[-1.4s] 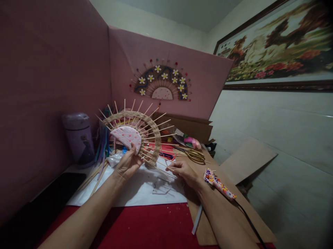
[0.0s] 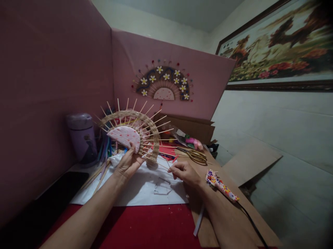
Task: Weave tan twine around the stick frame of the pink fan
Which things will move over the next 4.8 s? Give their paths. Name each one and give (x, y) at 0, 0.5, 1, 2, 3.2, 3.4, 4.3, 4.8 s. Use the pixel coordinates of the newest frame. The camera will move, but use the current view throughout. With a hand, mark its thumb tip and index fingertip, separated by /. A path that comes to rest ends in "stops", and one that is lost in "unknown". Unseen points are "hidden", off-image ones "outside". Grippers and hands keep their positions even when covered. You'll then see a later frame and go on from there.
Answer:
pink fan with stick frame: (132, 132) (134, 135) (135, 139) (136, 138) (144, 141) (150, 145) (151, 138) (149, 135)
tan twine strand: (166, 165) (168, 164) (166, 170) (169, 166) (175, 161) (175, 161) (176, 159) (177, 157)
left hand: (136, 143)/(139, 138) (139, 143)/(144, 143) (145, 148)/(148, 156) (147, 150)/(154, 153) (147, 149)/(154, 154) (150, 151)/(160, 157) (156, 150)/(157, 150) (158, 148)/(160, 145)
right hand: (169, 169)/(169, 175) (172, 170)/(170, 172) (171, 179)/(166, 180) (171, 165)/(169, 170) (178, 155)/(177, 158) (172, 154)/(168, 156) (179, 155)/(177, 157) (181, 153)/(180, 156)

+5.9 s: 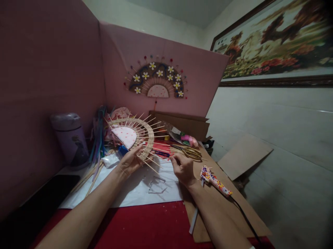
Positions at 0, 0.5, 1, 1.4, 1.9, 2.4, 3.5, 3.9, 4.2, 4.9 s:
pink fan with stick frame: (132, 136) (132, 136) (138, 138) (144, 140) (146, 142) (144, 141) (136, 139) (136, 139) (138, 139) (140, 139)
left hand: (143, 146)/(145, 140) (144, 146)/(147, 142) (150, 151)/(154, 150) (156, 155)/(162, 156) (157, 157)/(164, 158) (156, 156)/(161, 156) (150, 151)/(154, 150) (150, 152)/(154, 150) (151, 153)/(155, 152) (152, 153)/(157, 153)
right hand: (172, 158)/(173, 163) (172, 158)/(174, 164) (170, 156)/(172, 161) (170, 155)/(170, 160) (171, 155)/(169, 157) unknown

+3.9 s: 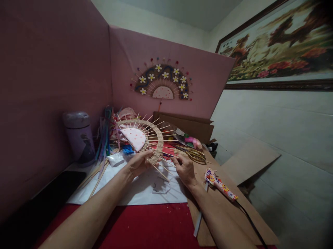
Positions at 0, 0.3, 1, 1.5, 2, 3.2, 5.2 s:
pink fan with stick frame: (141, 138) (143, 138) (145, 139) (145, 139) (145, 139) (146, 140) (150, 143)
tan twine strand: (168, 158) (169, 158) (171, 160) (171, 160) (166, 163) (165, 165) hidden
left hand: (155, 152)/(158, 150) (155, 153)/(160, 152) (157, 153)/(162, 153) (156, 153)/(161, 153) (157, 153)/(161, 152) (158, 153)/(162, 155) (162, 158)/(166, 157)
right hand: (172, 157)/(175, 164) (173, 157)/(175, 163) (174, 156)/(175, 161) (173, 157)/(174, 163) (169, 163)/(167, 167) (167, 165)/(165, 168) unknown

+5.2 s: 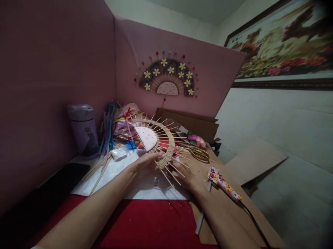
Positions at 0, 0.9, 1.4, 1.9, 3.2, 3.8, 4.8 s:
pink fan with stick frame: (153, 138) (152, 137) (155, 137) (153, 132) (149, 132) stops
left hand: (165, 154)/(169, 153) (163, 151)/(168, 150) (163, 154)/(170, 153) (163, 152)/(168, 153) (159, 150)/(163, 149) (159, 151)/(163, 149) (161, 153)/(164, 154)

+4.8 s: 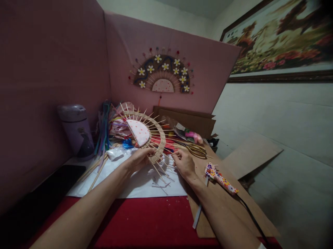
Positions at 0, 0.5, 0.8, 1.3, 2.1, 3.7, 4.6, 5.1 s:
pink fan with stick frame: (145, 133) (145, 133) (145, 134) (145, 132) (143, 132) (147, 131) (133, 113) (202, 110)
tan twine strand: (169, 155) (168, 155) (168, 156) (169, 155) (171, 150) hidden (176, 134) (167, 131)
left hand: (157, 151)/(161, 152) (157, 153)/(162, 152) (157, 153)/(161, 151) (156, 153)/(161, 151) (154, 150)/(158, 146) (156, 152)/(159, 150) (164, 130)/(166, 129) (186, 131)/(182, 120)
right hand: (174, 154)/(173, 157) (173, 155)/(173, 159) (172, 156)/(172, 161) (173, 155)/(173, 159) (177, 150)/(177, 148) unknown

